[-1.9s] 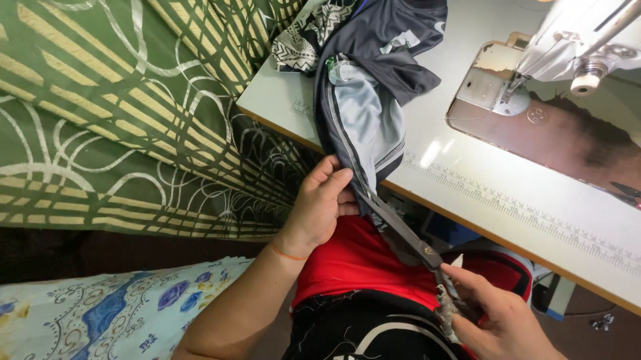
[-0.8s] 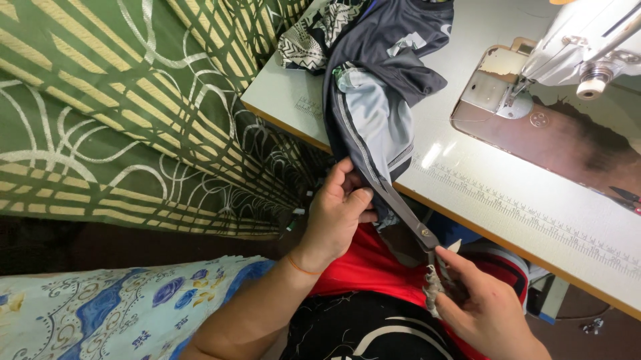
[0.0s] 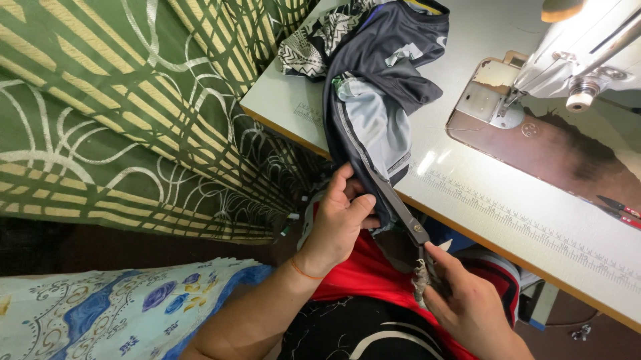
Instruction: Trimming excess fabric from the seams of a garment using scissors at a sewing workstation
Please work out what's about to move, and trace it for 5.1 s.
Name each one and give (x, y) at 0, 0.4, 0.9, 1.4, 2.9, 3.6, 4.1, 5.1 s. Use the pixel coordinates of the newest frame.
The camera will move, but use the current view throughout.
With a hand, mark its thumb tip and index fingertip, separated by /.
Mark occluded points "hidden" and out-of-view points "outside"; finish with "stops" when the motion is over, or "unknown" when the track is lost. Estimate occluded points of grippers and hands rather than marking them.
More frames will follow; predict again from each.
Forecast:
large scissors with cloth-wrapped handles: (416, 228) (417, 238) (421, 227) (417, 224) (416, 224) (415, 247) (415, 250) (420, 234)
left hand: (370, 196)/(365, 166) (355, 165)/(360, 163) (365, 180)/(370, 162) (364, 182)/(367, 160) (360, 183)/(361, 144) (345, 155)/(350, 128) (347, 154)/(354, 147) (364, 172)/(368, 148)
right hand: (428, 290)/(430, 245) (432, 300)/(432, 253) (436, 289)/(439, 244) (431, 286)/(434, 240) (429, 284)/(432, 241) (433, 305)/(431, 262) (433, 306)/(432, 265) (429, 290)/(436, 249)

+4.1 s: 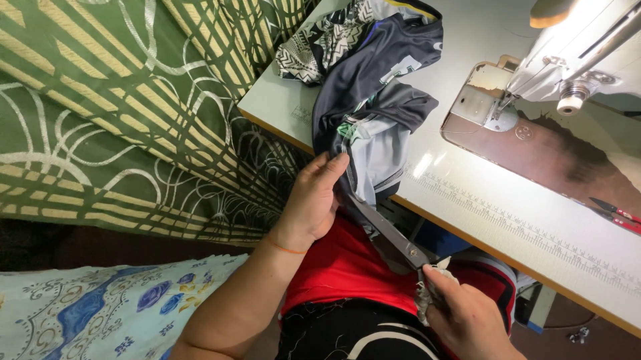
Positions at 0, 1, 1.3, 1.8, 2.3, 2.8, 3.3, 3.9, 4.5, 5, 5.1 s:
large scissors with cloth-wrapped handles: (412, 252) (417, 236) (415, 230) (414, 229) (415, 232) (412, 227) (408, 242) (413, 246) (420, 238) (420, 232) (421, 230)
left hand: (344, 157)/(350, 150) (361, 174)/(364, 151) (367, 181)/(370, 152) (370, 184)/(374, 152) (370, 187)/(375, 159) (374, 194)/(377, 169) (348, 169)/(354, 169) (349, 148)/(344, 157) (356, 160)/(363, 121) (361, 168)/(368, 127) (363, 170)/(368, 130)
right hand: (430, 308)/(429, 267) (425, 292)/(432, 251) (424, 287)/(430, 246) (421, 287)/(428, 246) (422, 292)/(425, 250) (421, 286)/(423, 247) (425, 301)/(423, 262) (430, 300)/(428, 264) (429, 294)/(432, 256) (427, 288)/(436, 250) (429, 288)/(436, 249)

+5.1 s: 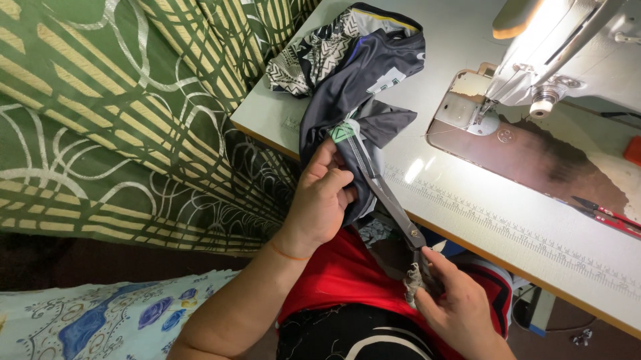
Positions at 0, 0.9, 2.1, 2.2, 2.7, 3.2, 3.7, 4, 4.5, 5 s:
large scissors with cloth-wrapped handles: (413, 233) (407, 229) (404, 235) (403, 241) (414, 234) (409, 221) stops
left hand: (351, 175)/(354, 136) (356, 185)/(360, 151) (341, 173)/(351, 173) (337, 165)/(347, 170) (348, 167)/(354, 156) (351, 171)/(360, 158) (350, 170)/(357, 156) (350, 171)/(356, 155) stops
right hand: (422, 290)/(428, 250) (415, 286)/(423, 242) (418, 291)/(421, 248) (419, 294)/(422, 253) (421, 287)/(429, 246) (417, 277)/(426, 233) stops

